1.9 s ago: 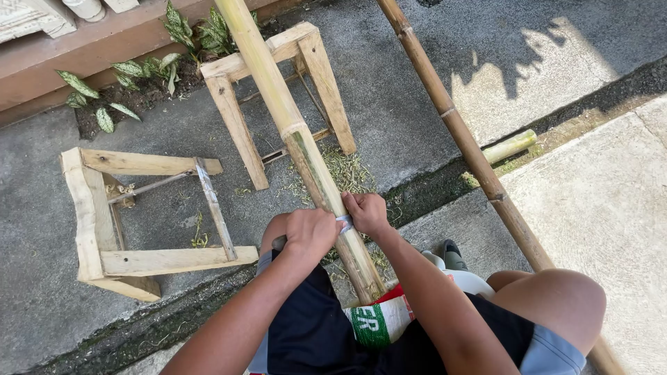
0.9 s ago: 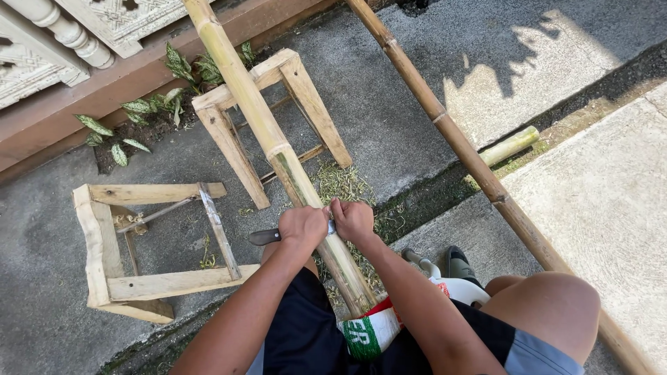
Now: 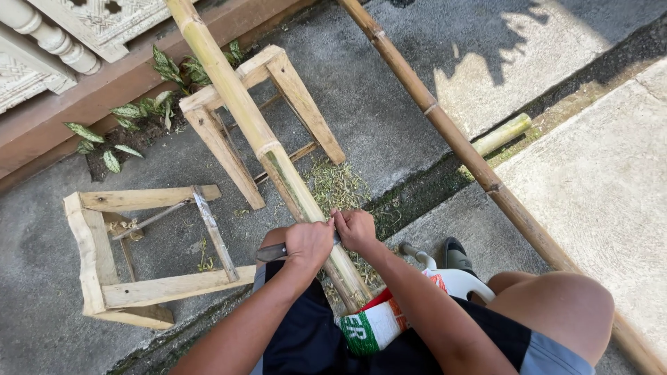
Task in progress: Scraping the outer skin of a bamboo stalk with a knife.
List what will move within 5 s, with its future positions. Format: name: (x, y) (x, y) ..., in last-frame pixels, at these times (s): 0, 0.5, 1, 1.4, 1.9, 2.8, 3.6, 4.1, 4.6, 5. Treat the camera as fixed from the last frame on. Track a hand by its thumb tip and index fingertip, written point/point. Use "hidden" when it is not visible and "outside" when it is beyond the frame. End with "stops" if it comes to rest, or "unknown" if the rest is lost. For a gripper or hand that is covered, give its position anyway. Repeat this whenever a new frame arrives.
knife with dark handle: (317, 243) (315, 232) (317, 239) (318, 239) (322, 241) (323, 250) (328, 251) (331, 270) stops
left hand: (331, 221)/(321, 243) (327, 214)/(319, 236) (331, 218)/(321, 237) (332, 220)/(322, 243) (337, 223)/(327, 244) (336, 231)/(327, 254) (342, 231)/(334, 251) (346, 248)/(336, 269) stops
right hand: (332, 209)/(339, 225) (333, 206)/(341, 221) (337, 211)/(346, 226) (339, 213)/(347, 229) (341, 217)/(350, 230) (342, 224)/(349, 238) (347, 223)/(355, 238) (350, 241)/(358, 254) stops

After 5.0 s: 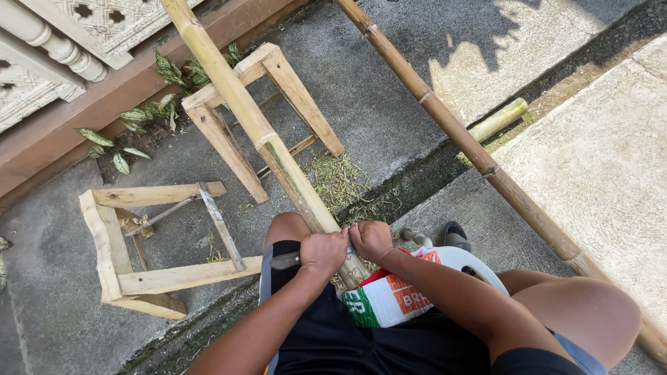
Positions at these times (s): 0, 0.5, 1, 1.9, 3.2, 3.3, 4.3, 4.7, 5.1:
knife with dark handle: (333, 251) (333, 244) (330, 245) (334, 266) (324, 260) (324, 252) (330, 264) stops
left hand: (346, 232)/(335, 251) (348, 225)/(336, 243) (345, 225)/(334, 243) (349, 245)/(337, 264) (328, 265)/(306, 267) (325, 257)/(303, 260) (335, 266)/(312, 272) stops
right hand: (352, 225)/(361, 239) (352, 218)/(360, 233) (349, 217)/(358, 232) (353, 241)/(364, 252) (342, 228)/(352, 246) (338, 223)/(348, 238) (345, 231)/(355, 245) (341, 229)/(351, 243) (345, 226)/(356, 240)

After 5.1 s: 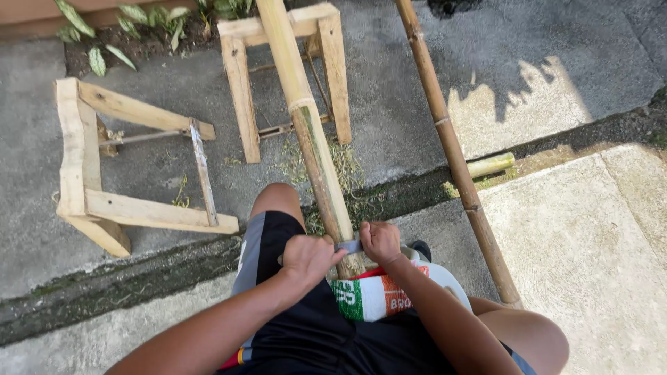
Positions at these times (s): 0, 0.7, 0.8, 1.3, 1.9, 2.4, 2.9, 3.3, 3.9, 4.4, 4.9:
knife with dark handle: (340, 248) (340, 232) (340, 237) (340, 217) (341, 199) (340, 205) (341, 215) (342, 225) (341, 239) stops
left hand: (346, 250)/(321, 251) (347, 237)/(319, 241) (344, 242)/(316, 245) (345, 222)/(320, 224) (343, 195)/(322, 202) (354, 196)/(331, 212) (356, 208)/(333, 223) (356, 217)/(331, 234) (355, 231)/(330, 245) (355, 225)/(331, 240) (358, 226)/(333, 243)
right hand: (365, 219)/(368, 236) (364, 206)/(366, 223) (362, 210)/(365, 224) (362, 194)/(365, 211) (359, 177)/(363, 195) (363, 184)/(366, 200) (366, 193)/(367, 206) (367, 202)/(367, 215) (367, 216)/(370, 231) stops

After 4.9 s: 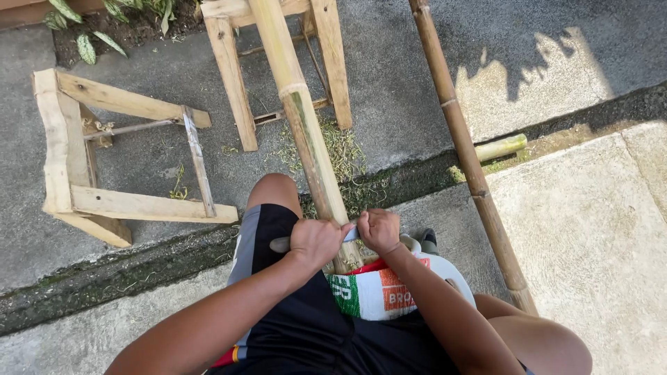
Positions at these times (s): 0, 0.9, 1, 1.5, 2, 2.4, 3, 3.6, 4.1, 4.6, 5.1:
knife with dark handle: (336, 236) (342, 240) (341, 253) (342, 253) (346, 275) (345, 281) (344, 259) (337, 206) (345, 150) (330, 143) (317, 133)
pale green bamboo stalk: (306, 128) (306, 128) (306, 128) (306, 128) (306, 128) (306, 128) (306, 128) (306, 128) (315, 132) (307, 137) (309, 149)
left hand: (352, 227)/(327, 245) (357, 234)/(335, 246) (358, 243)/(334, 256) (359, 245)/(334, 258) (361, 264)/(337, 274) (363, 269)/(340, 282) (362, 252)/(333, 264) (353, 198)/(316, 205) (353, 180)/(319, 184) (340, 172)/(315, 178) (334, 161)/(312, 171)
right hand: (362, 211)/(367, 229) (370, 217)/(374, 233) (369, 227)/(375, 243) (371, 229)/(375, 245) (373, 248)/(379, 263) (372, 252)/(380, 267) (372, 234)/(377, 250) (373, 178)/(375, 183) (350, 230)/(348, 233) (336, 229)/(334, 228) (334, 231)/(338, 232)

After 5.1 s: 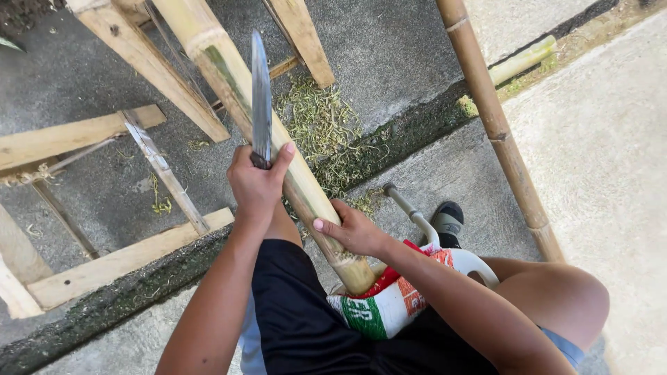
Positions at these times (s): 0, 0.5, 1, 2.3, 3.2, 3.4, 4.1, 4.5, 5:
knife with dark handle: (261, 112) (313, 139) (376, 219) (451, 191) (453, 203) (455, 200) (433, 207) (411, 201) (341, 178)
pale green bamboo stalk: (261, 127) (273, 114) (243, 83) (250, 97) (253, 103) (248, 92) (258, 104) (286, 112) (284, 127)
left hand: (293, 147)/(269, 163) (321, 167)/(288, 178) (350, 247)/(342, 240) (326, 178)/(292, 168) (323, 174)/(290, 164) (308, 144)/(269, 149) (305, 127)/(273, 133) (308, 165)/(293, 139) (302, 136)/(308, 166)
right hand: (316, 225)/(323, 214) (375, 312)/(389, 273) (442, 277)/(447, 262) (475, 195)/(459, 227) (479, 201)/(464, 236) (483, 203)/(462, 230) (444, 217)/(447, 235) (428, 186)/(422, 217) (357, 139)/(364, 167)

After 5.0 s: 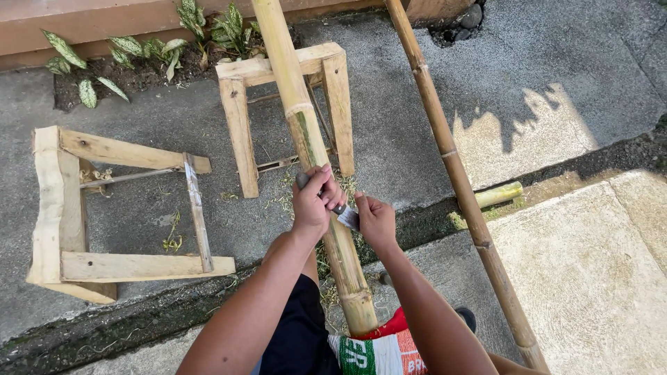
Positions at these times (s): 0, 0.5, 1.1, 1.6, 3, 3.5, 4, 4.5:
knife with dark handle: (343, 211) (334, 206) (333, 207) (332, 212) (333, 221) (329, 217) (331, 216) (334, 220)
left hand: (327, 166)/(325, 188) (318, 173)/(316, 193) (319, 181)/(316, 200) (315, 189)/(313, 210) (316, 199)/(314, 218) (309, 195)/(308, 214) (311, 198)/(309, 218) (313, 201)/(311, 221)
right hand: (358, 191)/(359, 215) (349, 183)/(350, 208) (346, 187)/(350, 209) (345, 186)/(349, 204) (351, 198)/(355, 215) (345, 195)/(354, 216) (350, 192)/(355, 214) (352, 196)/(357, 216)

